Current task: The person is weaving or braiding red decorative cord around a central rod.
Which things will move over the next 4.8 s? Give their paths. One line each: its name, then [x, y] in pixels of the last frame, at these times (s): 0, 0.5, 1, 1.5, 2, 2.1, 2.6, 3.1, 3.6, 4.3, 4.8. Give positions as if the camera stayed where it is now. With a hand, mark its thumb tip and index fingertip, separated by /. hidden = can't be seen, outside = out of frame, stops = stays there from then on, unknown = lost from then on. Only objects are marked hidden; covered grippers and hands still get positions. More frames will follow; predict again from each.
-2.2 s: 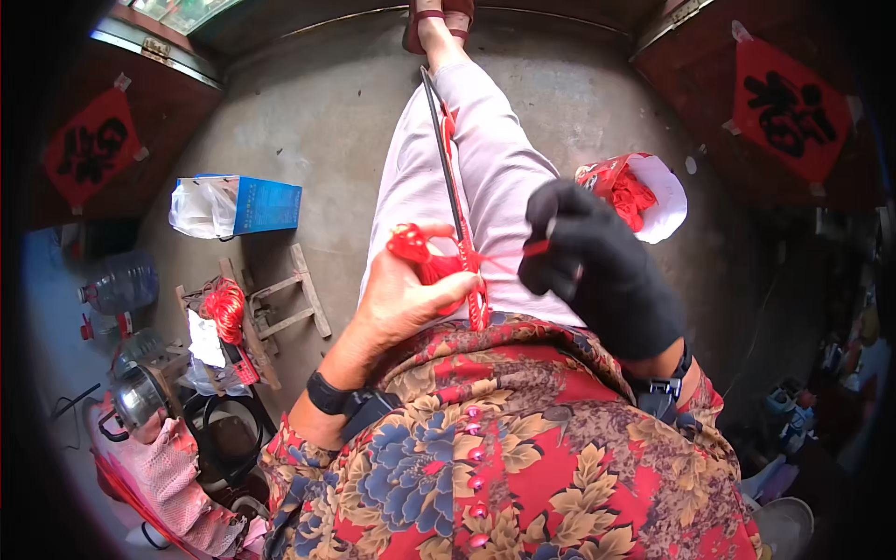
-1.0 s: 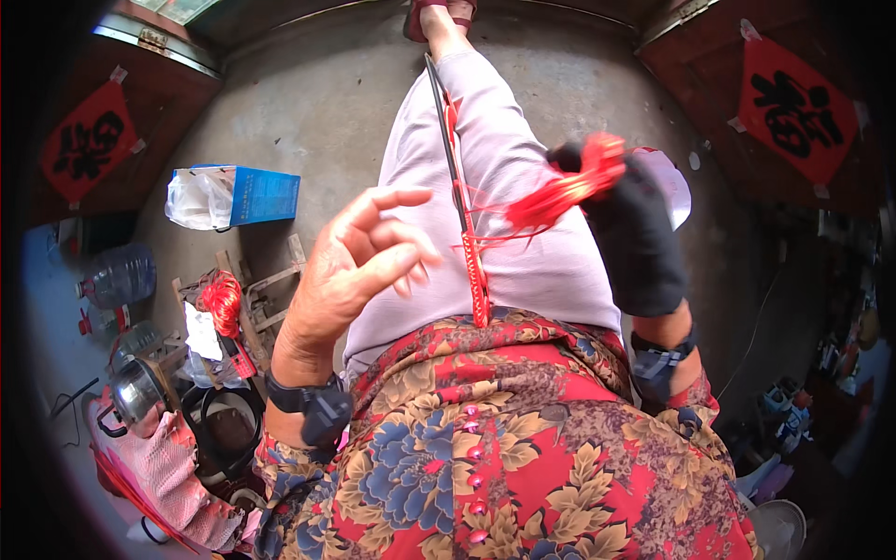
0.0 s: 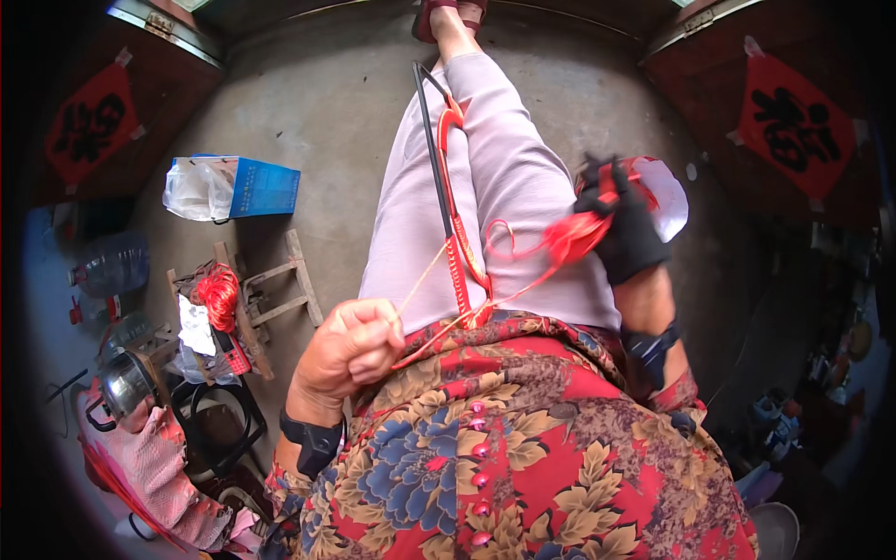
bundle of red cord: [585, 224] [483, 236] [423, 235] [92, 274] [461, 228] [459, 224] [441, 245] [760, 356] [501, 264] [515, 270] [489, 277]
black and red hanger with braided rod: [451, 199] [472, 190] [472, 190] [472, 190] [472, 190] [472, 190] [472, 190] [472, 190] [470, 195] [470, 197] [463, 190]
left hand: [377, 321]/[394, 337] [463, 255]/[465, 231] [408, 237]/[407, 227] [46, 257]/[57, 232] [498, 264]/[475, 220] [487, 257]/[463, 211] [458, 280]/[463, 262] [413, 188]/[509, 171] [325, 321]/[350, 310] [327, 244]/[336, 211] [419, 288]/[411, 301]
right hand: [593, 168]/[564, 168] [492, 224]/[478, 212] [507, 223]/[501, 188] [471, 213]/[465, 221] [588, 254]/[578, 268] [604, 228]/[589, 239] [496, 282]/[496, 266] [766, 262]/[727, 231] [484, 260]/[467, 267] [500, 250]/[473, 268] [470, 333]/[468, 295]

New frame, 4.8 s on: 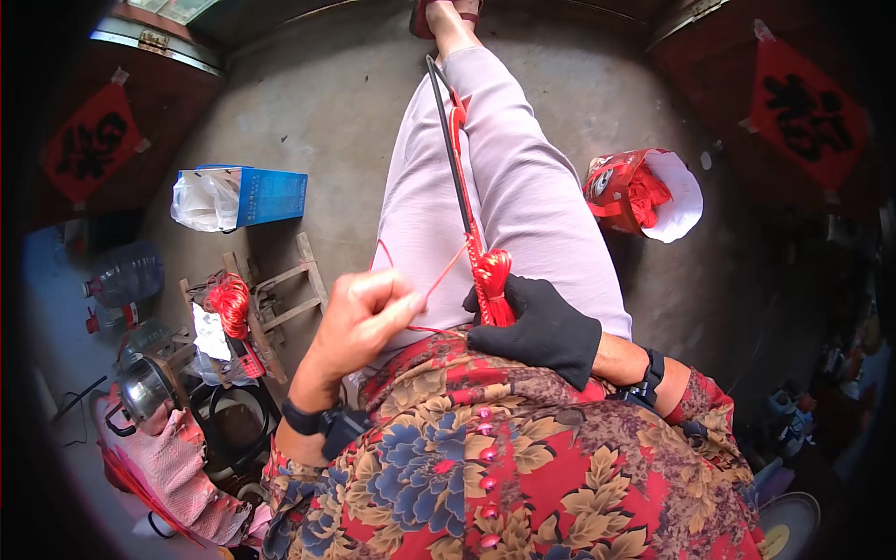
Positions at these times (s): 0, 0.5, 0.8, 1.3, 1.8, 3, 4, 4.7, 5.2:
bundle of red cord: [491, 284] [472, 303] [465, 304] [495, 264] [593, 202] [463, 258] [470, 257] [228, 319] [109, 353]
black and red hanger with braided rod: [462, 196] [440, 196] [438, 198] [450, 202] stops
left hand: [418, 300]/[411, 312] [420, 240]/[439, 244] [438, 254]/[445, 246] [418, 308]/[428, 296] [417, 258]/[434, 205] [440, 264]/[447, 250] [459, 268]/[454, 239] [51, 363]/[49, 326] [68, 342]/[70, 322]
right hand: [472, 341]/[471, 302] [463, 356]/[462, 308] [463, 355]/[466, 310] [491, 299]/[490, 274] [595, 195]/[594, 175] [491, 271]/[494, 247] [511, 238]/[505, 205] [424, 249]/[419, 218] [448, 242]/[430, 175]

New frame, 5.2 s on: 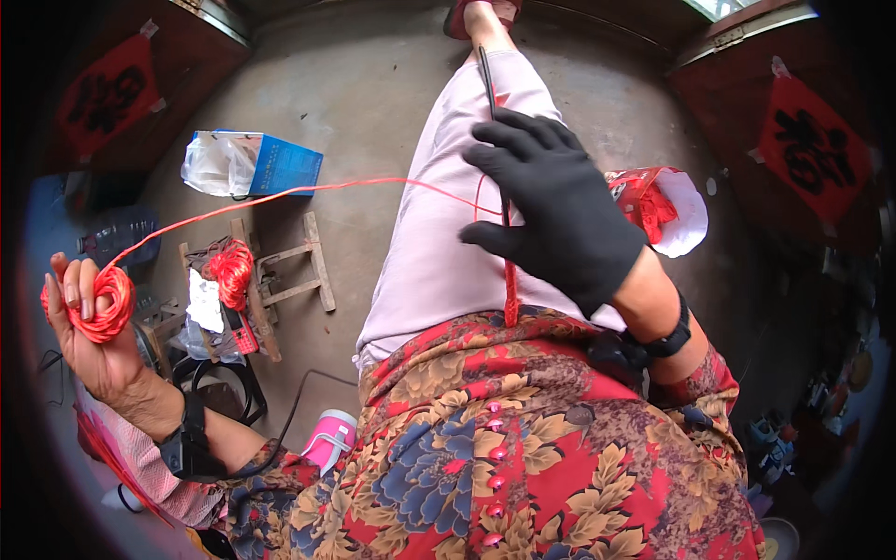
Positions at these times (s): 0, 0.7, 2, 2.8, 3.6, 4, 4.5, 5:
bundle of red cord: [98, 301] [373, 248] [470, 222] [541, 225] [563, 250] [529, 262] [518, 235] [492, 252]
left hand: [56, 282]/[62, 260] [388, 239]/[413, 222] [464, 237]/[470, 204] [474, 243]/[464, 194] [395, 225]/[441, 221] [416, 303]/[432, 318] [474, 237]/[486, 223] [492, 261]/[494, 246]
right hand: [483, 223]/[478, 154] [434, 239]/[427, 234] [513, 239]/[509, 235] [558, 217]/[550, 203] [565, 226]/[542, 230] [518, 248]/[496, 252] [518, 241]/[512, 226] [507, 256]/[499, 247]

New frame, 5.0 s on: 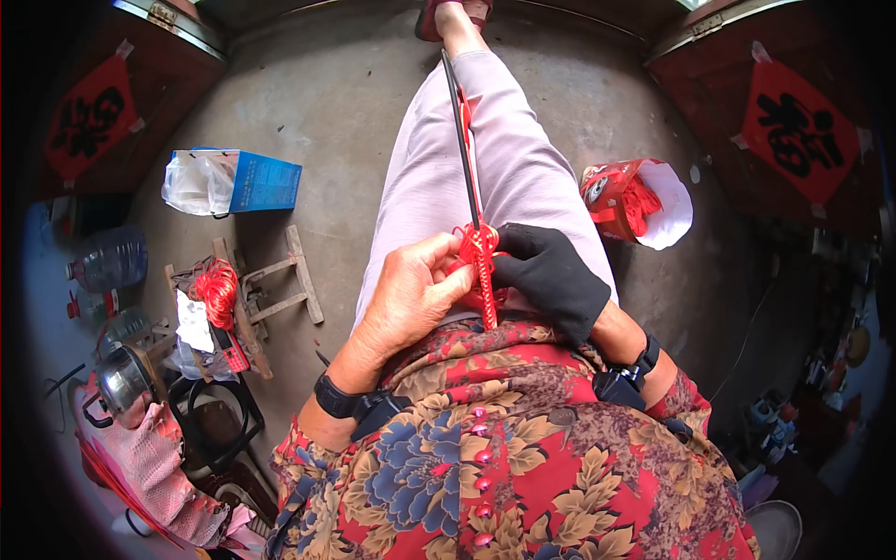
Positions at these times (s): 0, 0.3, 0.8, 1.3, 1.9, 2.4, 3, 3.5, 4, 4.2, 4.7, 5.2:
bundle of red cord: [473, 258] [376, 234] [314, 279] [334, 311] [327, 310] [328, 309] [324, 306] [330, 301] [333, 297] [333, 295] stops
black and red hanger with braided rod: [470, 190] [470, 190] [470, 190] [469, 169] [470, 187] stops
left hand: [473, 267]/[474, 251] [356, 217]/[371, 208] [256, 254]/[287, 229] [304, 325]/[326, 279] [302, 315]/[321, 270] [304, 306]/[320, 268] [303, 304]/[321, 266] [304, 294]/[325, 259] [305, 285]/[328, 256] [305, 278]/[326, 251] [301, 273]/[329, 248] [297, 265]/[324, 245]
right hand: [488, 261]/[480, 252] [520, 226]/[511, 210] [483, 230]/[486, 171] [452, 246]/[443, 224] [452, 257]/[451, 244] [451, 260]/[453, 248] [451, 258]/[452, 240] stops

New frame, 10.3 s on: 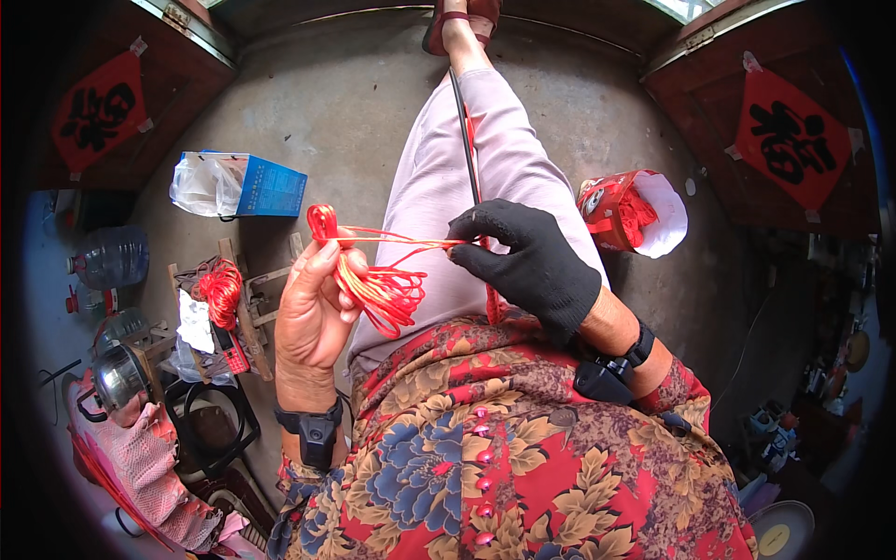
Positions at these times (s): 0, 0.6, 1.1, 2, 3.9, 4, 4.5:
bundle of red cord: [357, 276] [361, 276] [364, 276] [372, 276] [382, 277] [382, 277] [389, 277]
left hand: [326, 244]/[344, 235] [331, 246]/[349, 236] [334, 246]/[354, 236] [341, 246]/[364, 238] [355, 247]/[375, 242] [355, 247]/[375, 242] [363, 249]/[382, 244]

